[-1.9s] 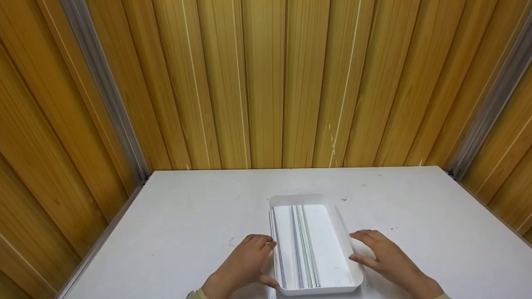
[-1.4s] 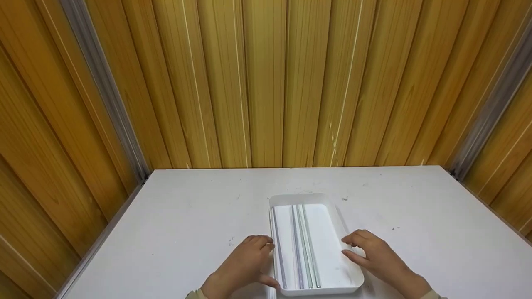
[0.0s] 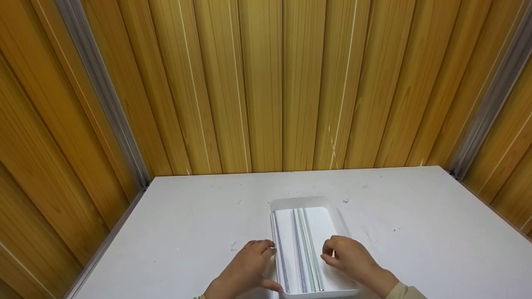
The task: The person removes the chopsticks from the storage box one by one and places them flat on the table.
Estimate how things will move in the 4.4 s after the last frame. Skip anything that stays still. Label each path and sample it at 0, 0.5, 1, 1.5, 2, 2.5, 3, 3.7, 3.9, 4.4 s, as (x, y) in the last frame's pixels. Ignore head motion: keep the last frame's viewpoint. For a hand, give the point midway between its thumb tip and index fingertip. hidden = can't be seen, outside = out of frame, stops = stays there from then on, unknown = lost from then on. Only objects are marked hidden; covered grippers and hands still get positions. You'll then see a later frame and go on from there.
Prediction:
pale green chopstick: (313, 248) (313, 248) (313, 248) (312, 248) (312, 248) (313, 247) (316, 247) (326, 245) (328, 244) (337, 242)
right hand: (328, 260) (323, 263) (320, 263) (323, 262) (323, 264) (322, 264) (324, 264) (334, 259) (337, 256) (346, 252)

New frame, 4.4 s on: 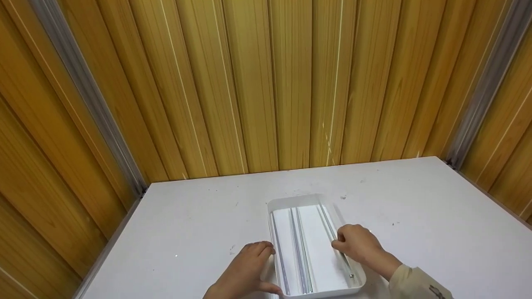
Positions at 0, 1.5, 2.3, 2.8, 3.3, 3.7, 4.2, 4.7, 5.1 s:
pale green chopstick: (335, 240) (357, 241) stops
right hand: (345, 250) (366, 252) (362, 256) (362, 257) (363, 258) (363, 257) (364, 255) (364, 250) (360, 246)

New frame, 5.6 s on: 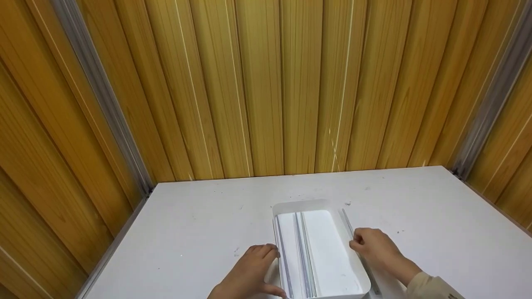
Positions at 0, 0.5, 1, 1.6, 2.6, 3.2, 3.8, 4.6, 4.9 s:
right hand: (358, 249) (351, 248) (339, 256) (324, 265) (321, 269) (319, 268) (320, 270) (324, 267) (326, 265)

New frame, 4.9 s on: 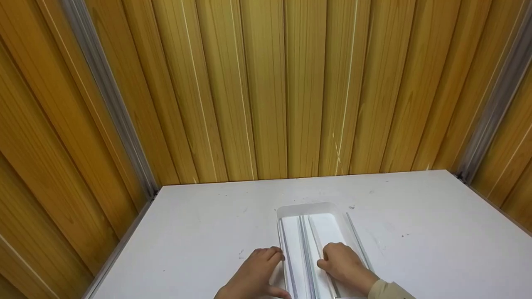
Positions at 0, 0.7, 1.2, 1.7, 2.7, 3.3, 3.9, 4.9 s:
white chopstick: (322, 256) (333, 254) (339, 253) (346, 250) (362, 252) (368, 252) stops
right hand: (330, 269) (337, 265) (346, 261) (353, 258) (371, 259) (377, 262) (381, 265) (380, 268)

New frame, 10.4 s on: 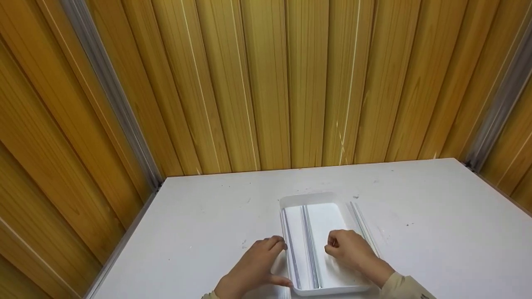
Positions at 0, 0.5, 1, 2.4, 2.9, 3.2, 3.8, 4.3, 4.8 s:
pale green chopstick: (313, 246) (313, 246) (313, 245) (316, 246) (321, 244) (324, 245) (333, 243) (338, 241) (344, 239)
right hand: (334, 253) (328, 258) (324, 263) (322, 260) (327, 259) (331, 257) (339, 253) (346, 251) (351, 248)

